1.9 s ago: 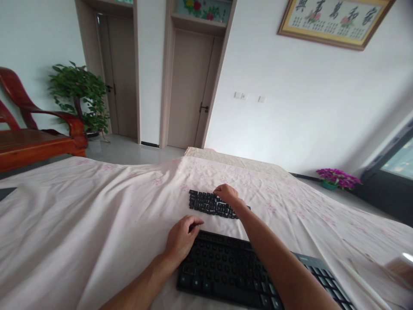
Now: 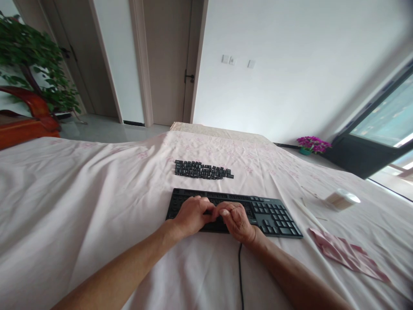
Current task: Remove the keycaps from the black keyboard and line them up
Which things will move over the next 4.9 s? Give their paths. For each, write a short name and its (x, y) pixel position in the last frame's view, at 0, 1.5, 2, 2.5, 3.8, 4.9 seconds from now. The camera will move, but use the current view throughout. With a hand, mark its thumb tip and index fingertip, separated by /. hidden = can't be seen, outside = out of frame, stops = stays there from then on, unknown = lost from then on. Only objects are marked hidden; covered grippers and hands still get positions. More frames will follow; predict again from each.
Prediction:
wire keycap puller: (224, 213) (209, 182) hidden hidden (223, 178) (225, 212)
small black keycap: hidden (202, 189) (205, 161) (205, 163) hidden hidden
left hand: (215, 218)/(215, 220) (195, 190)/(195, 178) (176, 182)/(178, 176) (176, 182)/(180, 178) (181, 184)/(186, 181) (220, 220)/(215, 218)
right hand: (222, 209)/(215, 220) (206, 187)/(205, 188) (208, 160)/(207, 160) (208, 162)/(206, 162) (219, 170)/(211, 177) (224, 210)/(219, 223)

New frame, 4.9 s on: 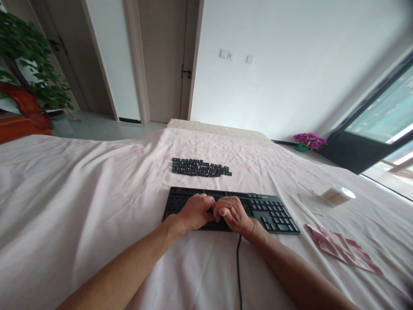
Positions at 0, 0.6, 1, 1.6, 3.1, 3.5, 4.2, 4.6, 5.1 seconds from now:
wire keycap puller: (223, 211) (229, 212) (231, 208) (220, 194) (221, 190) hidden hidden hidden hidden
small black keycap: hidden hidden (223, 211) (215, 197) (212, 192) (210, 157) (207, 160) (207, 160) hidden
left hand: (218, 218)/(213, 216) (225, 215)/(220, 219) (218, 218)/(223, 211) (214, 199)/(213, 194) (213, 193)/(211, 186) (174, 172)/(177, 173) (176, 173)/(178, 174) (175, 174)/(179, 175) (183, 181)/(184, 185)
right hand: (222, 209)/(217, 221) (235, 206)/(225, 221) (243, 196)/(228, 210) (223, 191)/(217, 195) (216, 194)/(217, 197) (214, 157)/(214, 158) (208, 159)/(208, 158) (209, 160)/(209, 160) (236, 166)/(238, 170)

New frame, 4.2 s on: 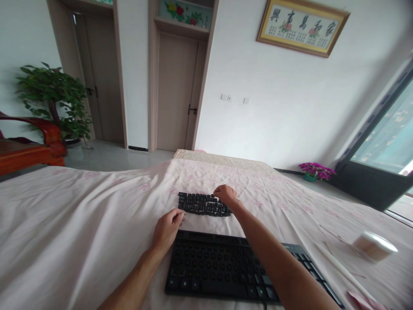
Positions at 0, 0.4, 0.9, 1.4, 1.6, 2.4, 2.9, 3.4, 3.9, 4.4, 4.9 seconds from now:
black keyboard: (244, 268) (244, 268) (244, 268) (246, 272) (244, 270) (215, 252) stops
wire keycap puller: hidden hidden hidden hidden hidden hidden (217, 236) (218, 249) (220, 253) (224, 257) (237, 259)
left hand: (183, 214)/(185, 215) (182, 214)/(185, 215) (190, 224)/(191, 228) (192, 232)/(193, 235) (191, 231)/(191, 236) (173, 212)/(176, 213) (201, 231)/(204, 233) (206, 245)/(207, 245) (207, 264)/(206, 258) (215, 264)/(208, 257) (211, 250)/(211, 233)
right hand: (215, 195)/(216, 194) (216, 196)/(216, 195) (247, 205)/(248, 209) (296, 242)/(303, 251) (303, 250)/(311, 259) (260, 224)/(257, 233) (213, 229)/(211, 237) (212, 247)/(210, 259) (210, 250)/(209, 262) (221, 249)/(216, 263) (225, 249)/(211, 241)

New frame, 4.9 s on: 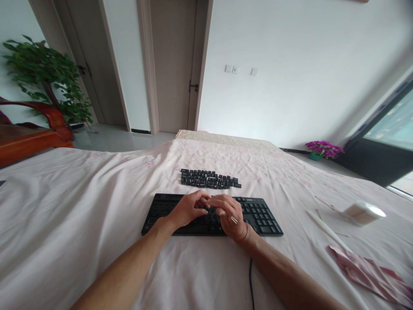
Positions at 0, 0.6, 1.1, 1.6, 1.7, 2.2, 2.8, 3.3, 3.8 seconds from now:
wire keycap puller: (231, 218) (208, 202) hidden hidden hidden hidden (226, 188) (219, 206) (216, 213)
small black keycap: (210, 208) (203, 202) (222, 171) (219, 172) (219, 172) (218, 172) hidden hidden hidden
left hand: (210, 213)/(211, 200) (208, 209)/(206, 186) (205, 209)/(209, 191) (204, 209)/(210, 195) (205, 209)/(211, 195) (205, 209)/(211, 195) (205, 209)/(211, 201) (210, 220)/(210, 217) (211, 221)/(207, 221)
right hand: (220, 210)/(209, 205) (208, 203)/(207, 206) (225, 170)/(224, 171) (222, 170)/(221, 171) (222, 171)/(221, 171) (221, 171)/(220, 172) (223, 175)/(216, 182) (213, 209)/(208, 211) (207, 216)/(206, 223)

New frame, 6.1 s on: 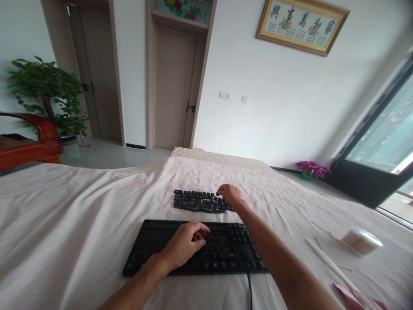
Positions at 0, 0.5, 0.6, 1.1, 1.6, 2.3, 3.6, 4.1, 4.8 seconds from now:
wire keycap puller: hidden hidden hidden (230, 219) (219, 243) (225, 256) (226, 203) (230, 196) (236, 186)
small black keycap: hidden hidden hidden hidden hidden hidden (220, 207) (221, 195) hidden
left hand: (201, 243)/(210, 234) (202, 242)/(210, 235) (202, 243)/(210, 235) (204, 244)/(210, 238) (208, 250)/(211, 249) (221, 255)/(215, 259) (207, 240)/(207, 217) (205, 238)/(209, 222) (206, 239)/(210, 225)
right hand: (220, 193)/(220, 193) (219, 193)/(219, 195) (218, 189)/(219, 193) (225, 210)/(217, 215) (212, 247)/(210, 252) (223, 252)/(220, 262) (221, 208)/(220, 210) (223, 194)/(223, 195) (229, 185)/(222, 195)

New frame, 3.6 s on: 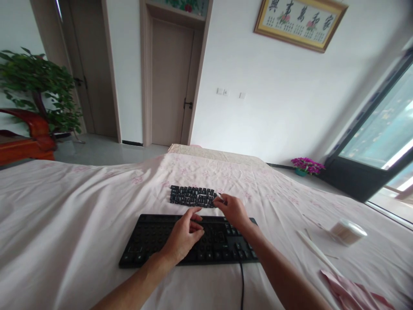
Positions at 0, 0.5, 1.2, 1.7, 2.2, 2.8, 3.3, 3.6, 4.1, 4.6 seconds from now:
wire keycap puller: (221, 197) (225, 190) (231, 181) (239, 225) (232, 233) (234, 243) (231, 229) (227, 226) (231, 223) hidden
small black keycap: (215, 201) (217, 190) hidden hidden hidden hidden hidden hidden hidden hidden
long black keycap: hidden hidden hidden hidden hidden hidden (219, 224) (217, 223) (218, 222) (228, 189)
left hand: (202, 232)/(202, 210) (200, 230)/(204, 215) (200, 231)/(205, 218) (201, 238)/(210, 228) (216, 249)/(216, 242) (226, 244)/(222, 245) (215, 235)/(217, 222) (214, 234)/(216, 218) (214, 234)/(215, 215) (215, 234)/(218, 221)
right hand: (216, 202)/(216, 203) (219, 189)/(219, 189) (224, 179)/(218, 189) (227, 222)/(224, 232) (216, 236)/(218, 245) (231, 234)/(230, 252) (236, 225)/(226, 218) (227, 223)/(221, 220) (226, 225)/(226, 229) (236, 189)/(235, 192)

